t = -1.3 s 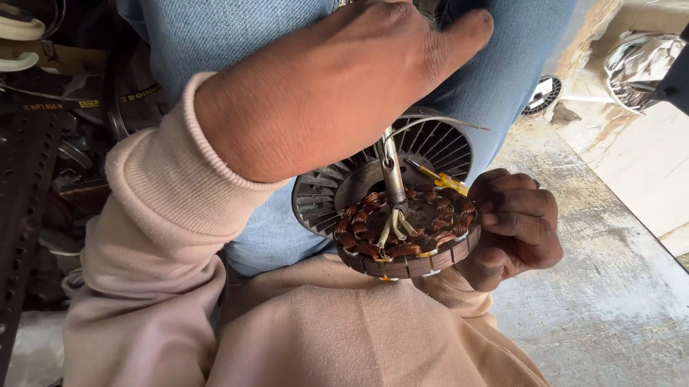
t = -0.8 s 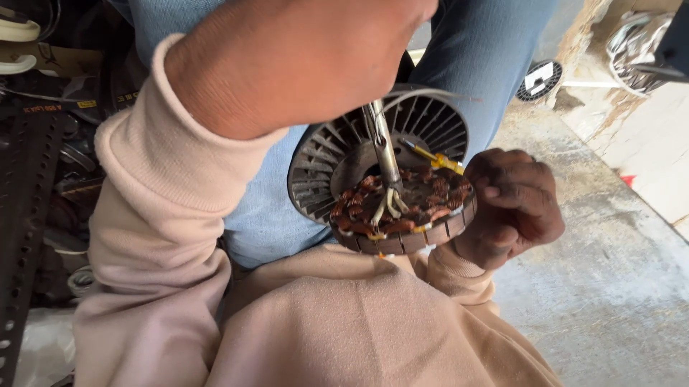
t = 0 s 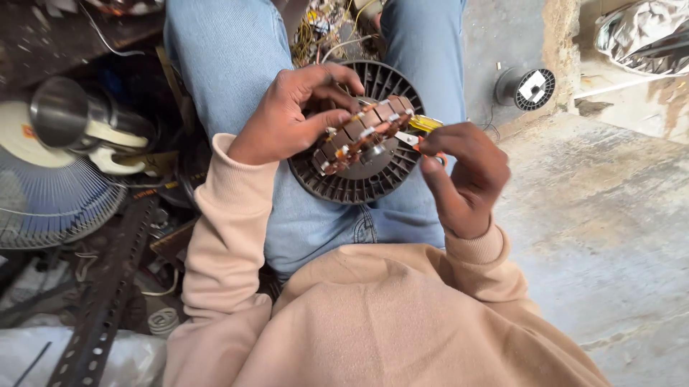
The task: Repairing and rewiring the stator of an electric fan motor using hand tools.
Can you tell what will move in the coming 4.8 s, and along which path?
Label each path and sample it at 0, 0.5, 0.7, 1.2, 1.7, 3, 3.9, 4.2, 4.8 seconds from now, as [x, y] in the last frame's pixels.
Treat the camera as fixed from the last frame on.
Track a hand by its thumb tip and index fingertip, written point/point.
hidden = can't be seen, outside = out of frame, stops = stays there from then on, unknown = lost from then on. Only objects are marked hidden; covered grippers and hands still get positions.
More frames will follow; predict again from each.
left hand: [350, 118]/[355, 85] [346, 112]/[351, 100] [342, 107]/[348, 99] [353, 100]/[358, 94] [353, 103]/[362, 96] [345, 107]/[353, 101] [345, 113]/[351, 107] stops
right hand: [433, 159]/[436, 146] [413, 160]/[417, 149] [404, 162]/[407, 151] [385, 160]/[394, 143] [387, 152]/[397, 145] [390, 150]/[398, 142] [388, 149]/[395, 141] stops

